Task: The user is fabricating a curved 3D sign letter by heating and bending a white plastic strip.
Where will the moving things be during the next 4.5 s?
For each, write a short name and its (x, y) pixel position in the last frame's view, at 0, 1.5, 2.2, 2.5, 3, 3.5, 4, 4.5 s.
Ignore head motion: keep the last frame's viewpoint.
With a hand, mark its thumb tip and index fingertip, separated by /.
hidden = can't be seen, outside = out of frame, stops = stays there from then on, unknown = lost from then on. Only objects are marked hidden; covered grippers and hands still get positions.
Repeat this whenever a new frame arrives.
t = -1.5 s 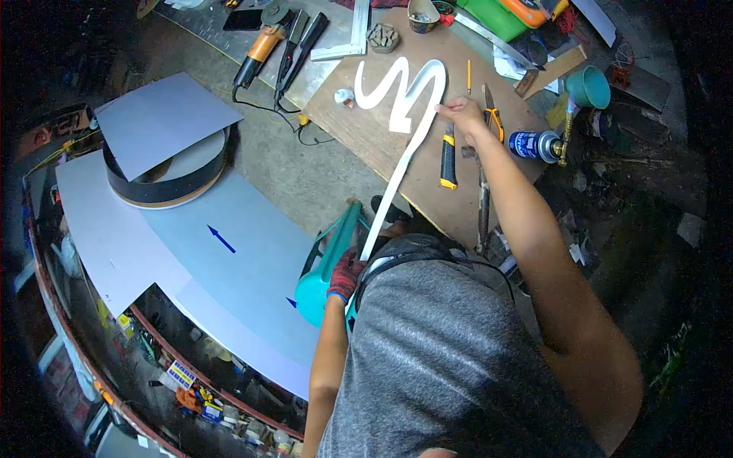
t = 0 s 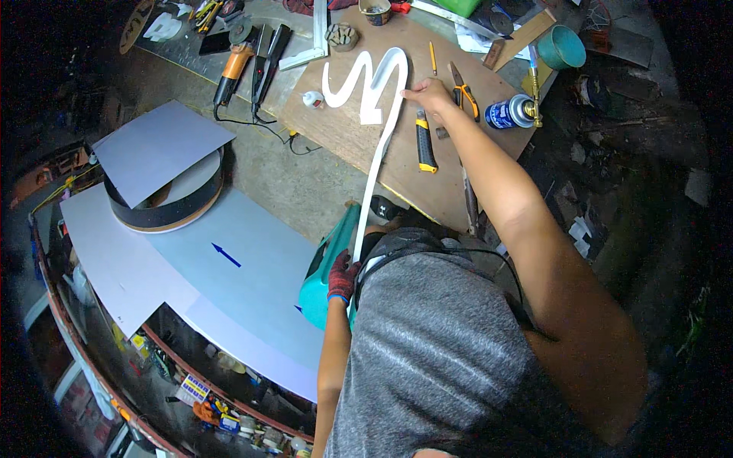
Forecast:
left hand: (359, 264)/(346, 251) (351, 273)/(343, 266) (344, 271)/(338, 263) (344, 265)/(336, 258) (346, 244)/(340, 235) (376, 236)/(363, 225) stops
right hand: (400, 95)/(412, 92) (405, 91)/(415, 90) (399, 93)/(411, 90) (400, 95)/(411, 91) (403, 95)/(414, 93) (406, 95)/(417, 92) (407, 93)/(418, 92) (417, 88)/(414, 90)

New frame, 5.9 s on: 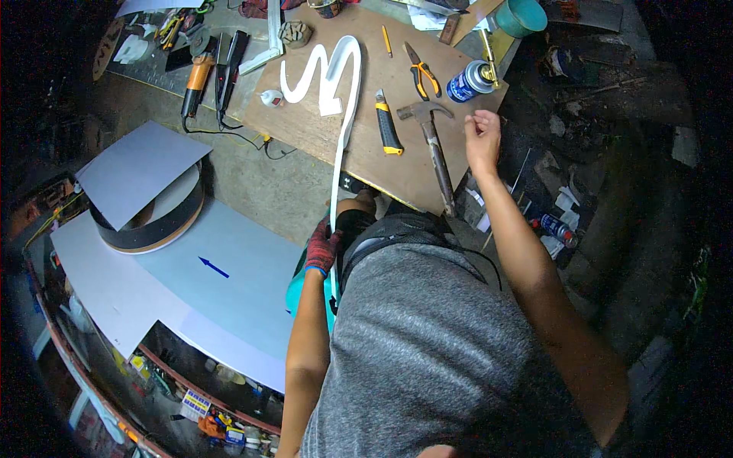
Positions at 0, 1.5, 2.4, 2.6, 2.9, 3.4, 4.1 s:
blue butane can with torch head: (471, 81) (398, 195) (382, 187) (383, 188) (388, 198) (388, 199) (386, 191)
left hand: (337, 234)/(331, 217) (343, 234)/(337, 213) (337, 233)/(329, 211) (338, 228)/(325, 205) (340, 227)/(331, 202) stops
right hand: (466, 117)/(478, 112) (388, 192)/(406, 157) (370, 174)/(381, 153) (373, 177)/(384, 155) (376, 188)/(384, 165) (374, 191)/(380, 167) (375, 179)/(382, 156)

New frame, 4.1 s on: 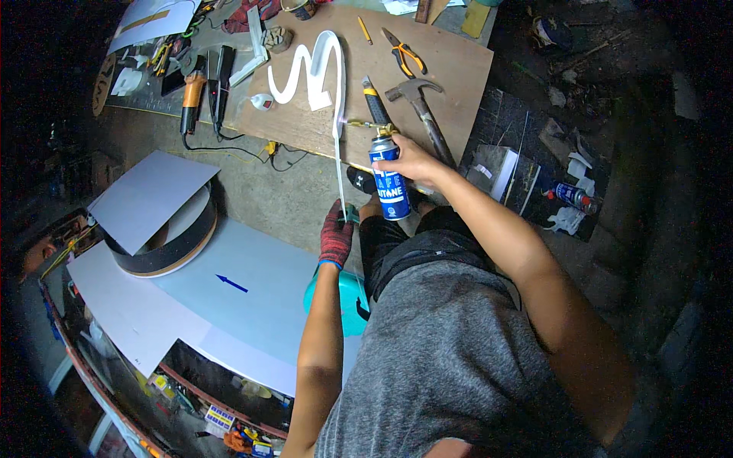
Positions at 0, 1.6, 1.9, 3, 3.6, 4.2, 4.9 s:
white plastic strip: (337, 132) (344, 130) (347, 127) (337, 126) (354, 124) (359, 121) (360, 121)
blue butane can with torch head: (389, 177) (397, 176) (395, 179) (348, 195) (314, 213) (317, 184) (320, 177)
left hand: (348, 224)/(339, 199) (352, 222)/(342, 200) (354, 221)/(343, 200) (375, 218)/(335, 193) (326, 227)/(310, 195) (322, 189)/(314, 164) (324, 180)/(314, 158)
right hand: (376, 165)/(381, 143) (381, 169)/(389, 140) (379, 170)/(388, 144) (333, 208)/(341, 165) (356, 210)/(365, 197) (355, 209)/(357, 211) (354, 210)/(356, 213)

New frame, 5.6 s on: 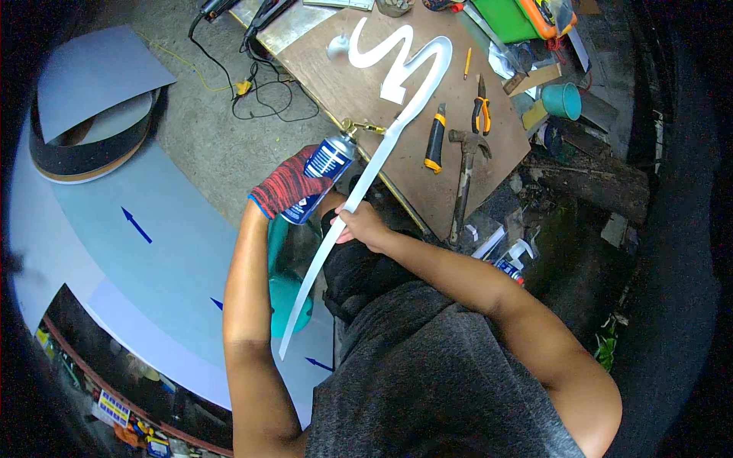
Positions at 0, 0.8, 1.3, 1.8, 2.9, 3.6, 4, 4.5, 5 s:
white plastic strip: (394, 131) (394, 131) (392, 132) (391, 130) (385, 132) (381, 130) (377, 129) (382, 128) (387, 114)
blue butane can with torch head: (321, 176) (337, 150) (314, 175) (331, 158) (306, 177) (362, 92) stops
left hand: (329, 184)/(324, 152) (346, 160)/(336, 129) (321, 185)/(318, 154) (338, 168)/(331, 135) (312, 193)/(306, 155) (371, 107)/(353, 73) (350, 170)/(328, 138) (360, 172)/(368, 142) (363, 171)/(364, 144)
right hand: (337, 210)/(336, 212) (337, 213)/(334, 214) (336, 212)/(334, 214) (334, 210)/(333, 213) (329, 206)/(329, 209) (325, 207)/(324, 209) (316, 207)/(316, 202) (321, 217)/(323, 199) (372, 156)/(391, 132)

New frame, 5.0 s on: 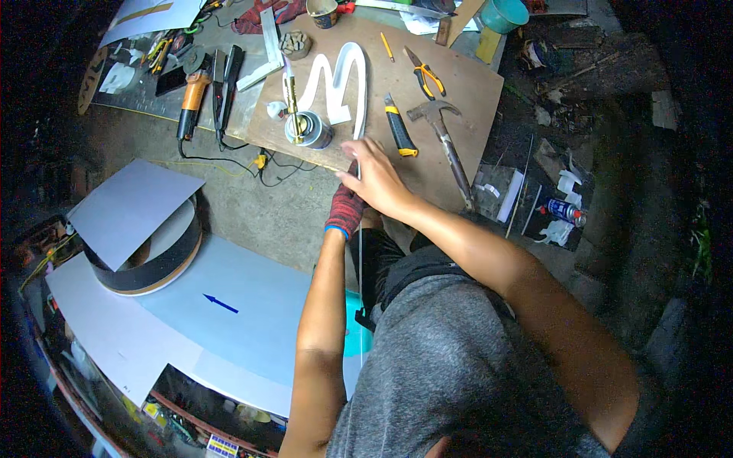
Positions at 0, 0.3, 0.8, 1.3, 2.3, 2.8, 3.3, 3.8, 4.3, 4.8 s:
white plastic strip: (360, 128) (362, 126) (357, 87) (350, 142) stops
blue butane can with torch head: (308, 131) (308, 131) (370, 133) (409, 206) (408, 198) (412, 203) (413, 200) (413, 195) (417, 202) (419, 198)
left hand: (365, 185)/(357, 162) (363, 185)/(362, 170) (363, 185)/(356, 170) (359, 188)/(349, 169) (357, 188)/(350, 172) (357, 187)/(351, 174) (355, 186)/(352, 177) stops
right hand: (342, 176)/(346, 149) (303, 157)/(324, 108) (361, 151)/(381, 101) (401, 197)/(413, 170) (400, 180)/(399, 169) (403, 185)/(401, 170) (406, 183)/(405, 169) (405, 178)/(407, 163) (408, 187)/(407, 172) (409, 183)/(410, 165)

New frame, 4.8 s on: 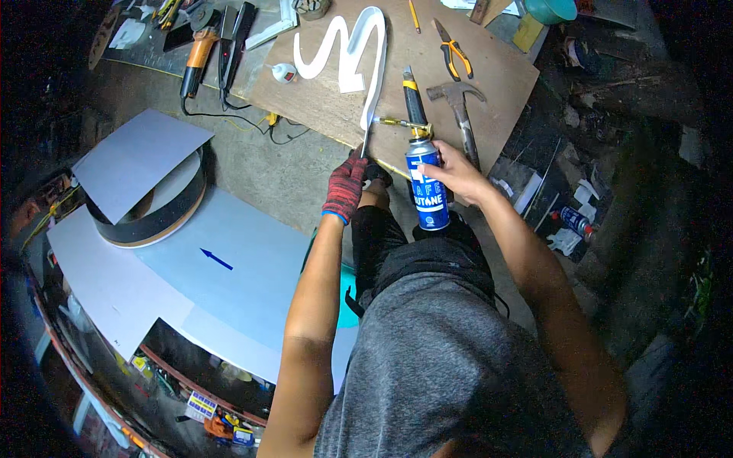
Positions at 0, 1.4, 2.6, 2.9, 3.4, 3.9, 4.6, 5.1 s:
white plastic strip: (368, 113) (387, 57) (406, 97) (411, 88) (402, 99) (389, 84) (371, 112) (365, 116)
blue butane can with torch head: (427, 183) (329, 173) (318, 168) (325, 156) (314, 175) (320, 159) (423, 190) (423, 182)
left hand: (365, 160)/(365, 152) (359, 165)/(363, 143) (373, 158)/(381, 149) (369, 157)/(382, 151) (359, 157)/(371, 149) (367, 153)/(371, 134) (361, 168)/(361, 149) (358, 170)/(355, 149)
right hand: (419, 167)/(423, 145) (311, 191)/(332, 149) (309, 144)/(325, 147) (314, 132)/(330, 138) (305, 149)/(325, 146) (318, 153)/(336, 122) (420, 175)/(420, 153) (425, 157)/(412, 152)

